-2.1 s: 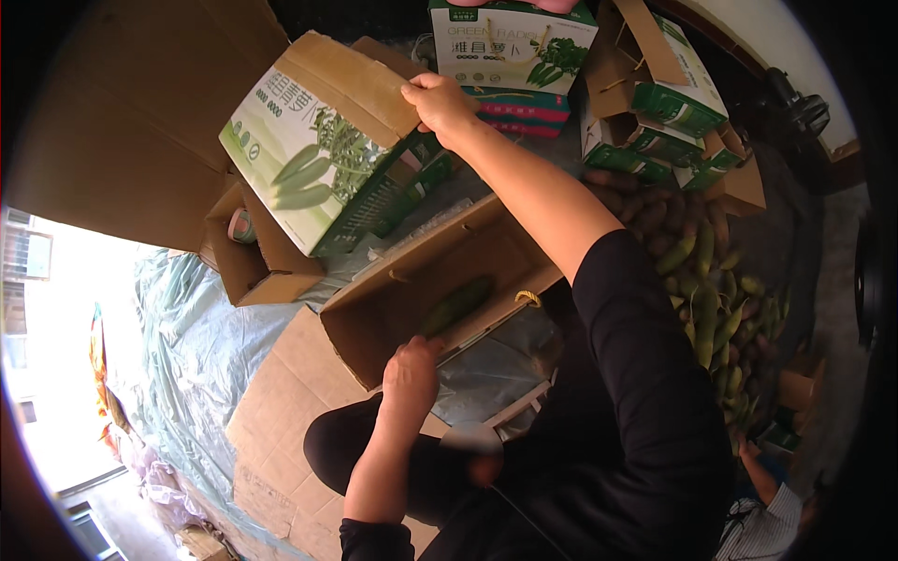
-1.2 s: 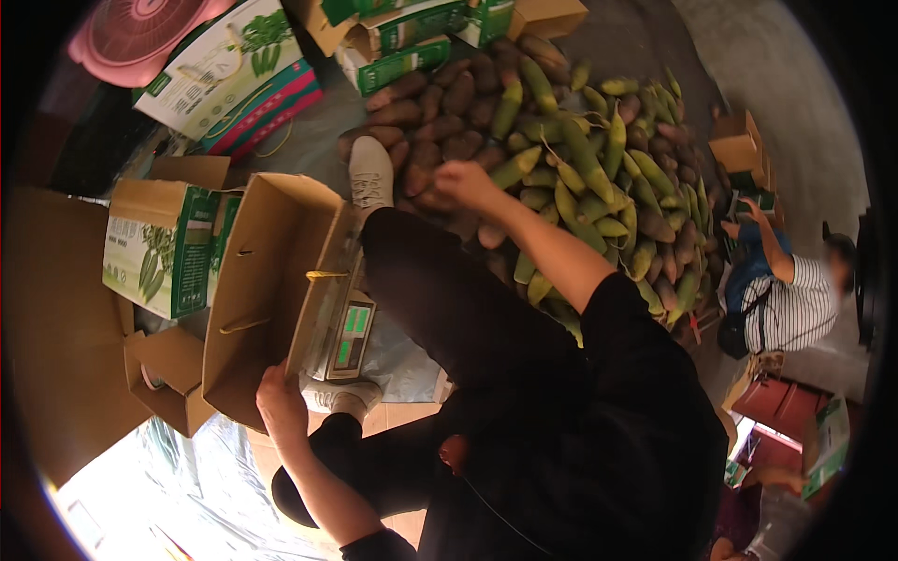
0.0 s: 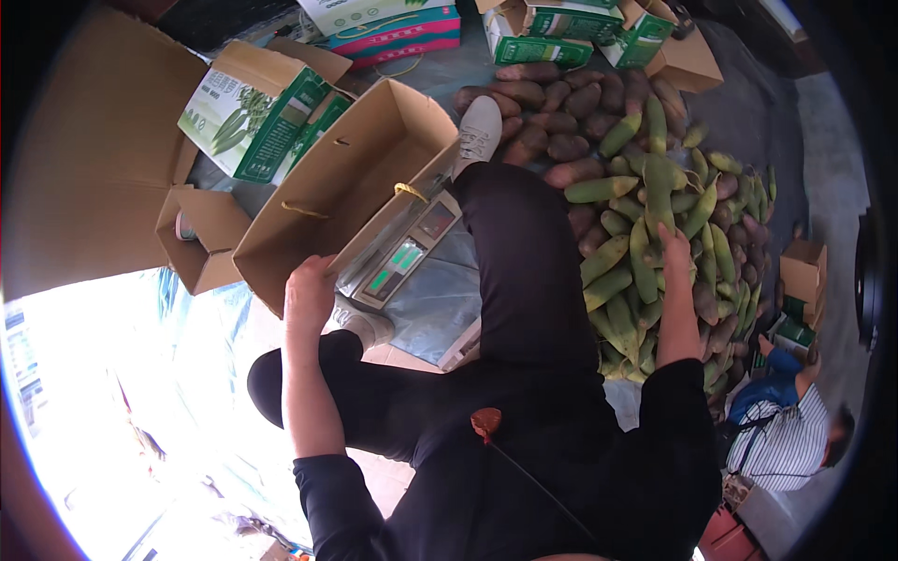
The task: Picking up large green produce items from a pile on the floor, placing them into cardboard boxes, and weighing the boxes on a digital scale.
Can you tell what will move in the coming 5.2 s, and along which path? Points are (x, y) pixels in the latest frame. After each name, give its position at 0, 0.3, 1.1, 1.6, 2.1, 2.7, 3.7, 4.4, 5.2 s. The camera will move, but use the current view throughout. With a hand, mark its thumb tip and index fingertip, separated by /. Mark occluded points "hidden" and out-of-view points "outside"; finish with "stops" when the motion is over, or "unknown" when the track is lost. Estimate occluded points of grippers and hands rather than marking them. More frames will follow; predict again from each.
long thick green radish: (658, 194) (586, 112) hidden hidden hidden hidden hidden hidden hidden
plump green radish with thin root: hidden hidden (678, 258) (678, 258) (658, 258) (655, 214) (344, 218) (379, 212) (379, 212)
left hand: (333, 277)/(337, 257) (334, 277)/(340, 260) (328, 286)/(331, 275) (331, 282)/(329, 271) (335, 284)/(337, 264) (343, 283)/(346, 258) (338, 279)/(341, 261) (336, 284)/(339, 266) (343, 290)/(354, 266)
right hand: (659, 223)/(663, 220) (619, 165)/(621, 135) (325, 244)/(319, 223) (582, 146)/(587, 130) (667, 243)/(671, 263) (650, 222)/(653, 213) (356, 190)/(348, 185) (633, 167)/(644, 158) (662, 225)/(666, 219)

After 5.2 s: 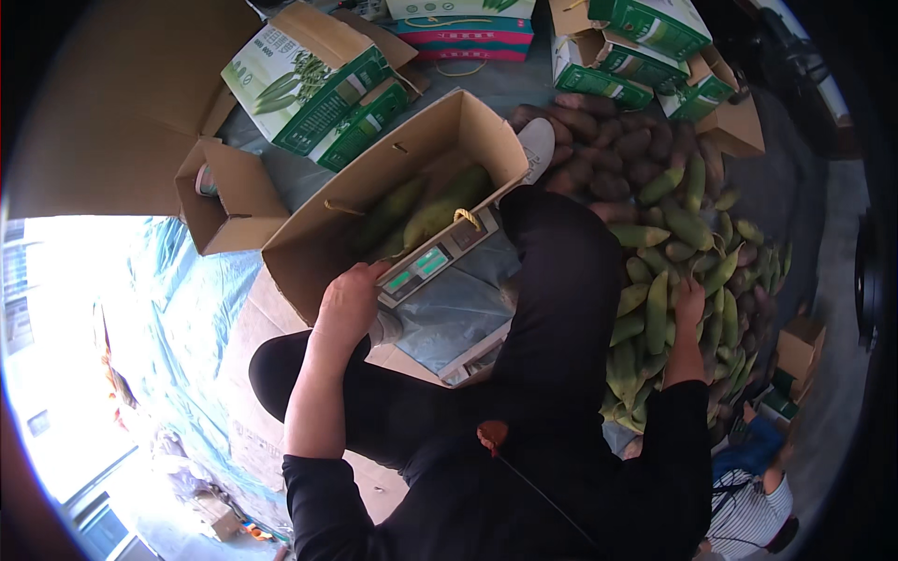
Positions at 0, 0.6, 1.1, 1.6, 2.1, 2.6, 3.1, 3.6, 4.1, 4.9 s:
green radish with long root: (683, 280) (704, 232) (479, 120) (402, 209) (402, 209) (402, 209) (402, 209) (402, 209) hidden hidden
curved light green radish: (657, 311) (657, 311) (657, 311) (657, 311) (658, 309) (658, 290) (654, 284) (666, 170) (385, 230) (385, 230)
left hand: (371, 288)/(387, 266) (371, 282)/(390, 261) (368, 279)/(389, 259) (364, 280)/(376, 261) (359, 281)/(364, 260) (369, 282)/(376, 259) (378, 285)/(383, 262) (367, 285)/(371, 282) (365, 279)/(363, 284) (357, 283)/(351, 275)
right hand: (682, 282)/(687, 277) (742, 235)/(736, 222) (527, 88)/(496, 82) (416, 181)/(413, 152) (669, 275)/(674, 272) (643, 295)/(665, 282) (646, 296)/(662, 275) (681, 191)/(701, 155) (474, 157)/(467, 125) (612, 330)/(612, 342)

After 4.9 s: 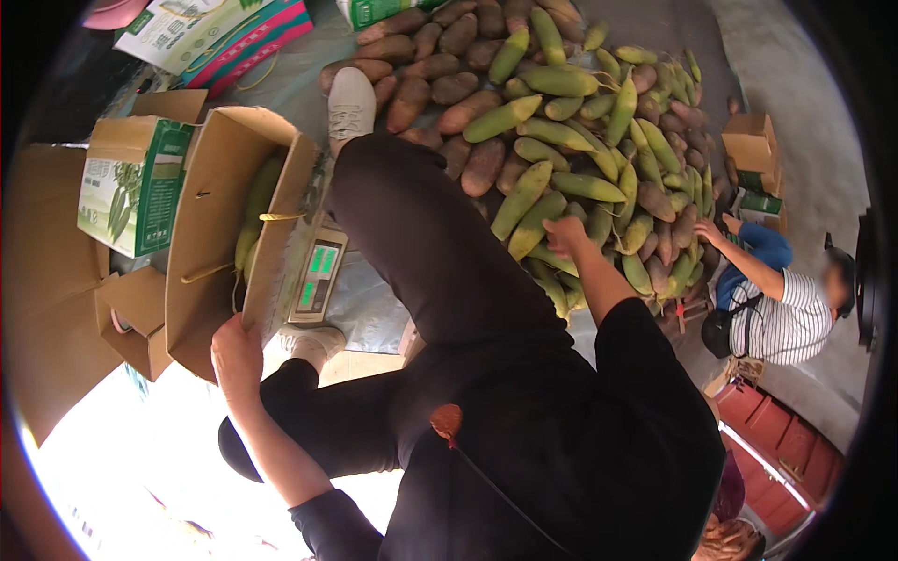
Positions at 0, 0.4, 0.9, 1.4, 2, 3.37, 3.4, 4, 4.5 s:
thick dark green radish: (536, 224) (547, 212) (533, 149) (219, 137) (246, 227) stops
long tapered green radish: hidden hidden hidden hidden hidden (594, 234) (594, 234) (610, 236) (396, 64)
left hand: (255, 327)/(248, 322) (265, 318)/(260, 315) (266, 321)/(269, 317) (263, 316)/(266, 313) (260, 318)/(259, 315) stops
right hand: (542, 222)/(549, 233) (532, 217)/(547, 226) (528, 173)/(545, 154) (264, 156)/(215, 102) (248, 184)/(229, 149) (603, 221)/(608, 231) (604, 222)/(609, 232) (634, 253)/(629, 247) (474, 90)/(437, 53)

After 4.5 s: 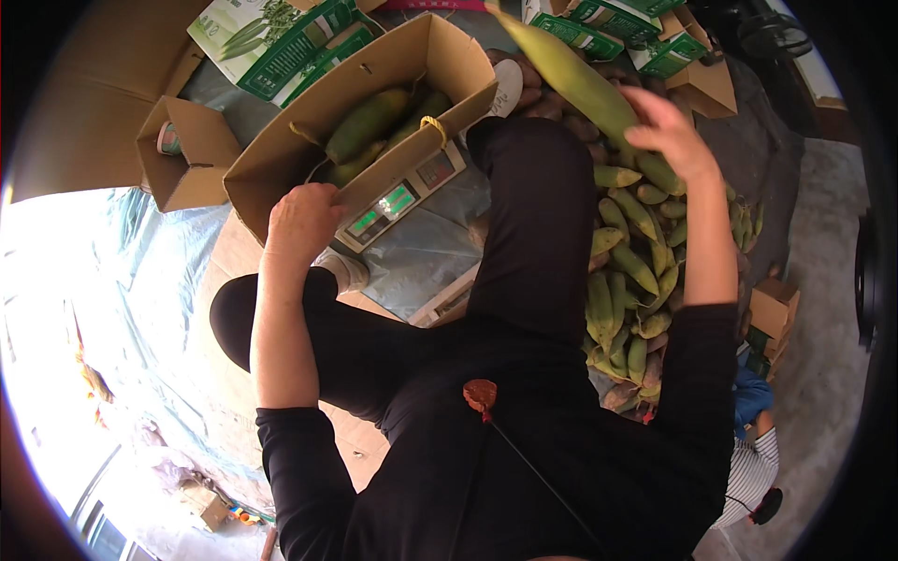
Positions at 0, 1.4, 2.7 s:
long tapered green radish: (575, 81) (430, 101) (430, 101)
left hand: (339, 210)/(333, 199) (344, 208)/(335, 194) (242, 205)/(224, 230)
right hand: (629, 136)/(612, 95) (563, 240)/(558, 237) (471, 67)/(486, 51)

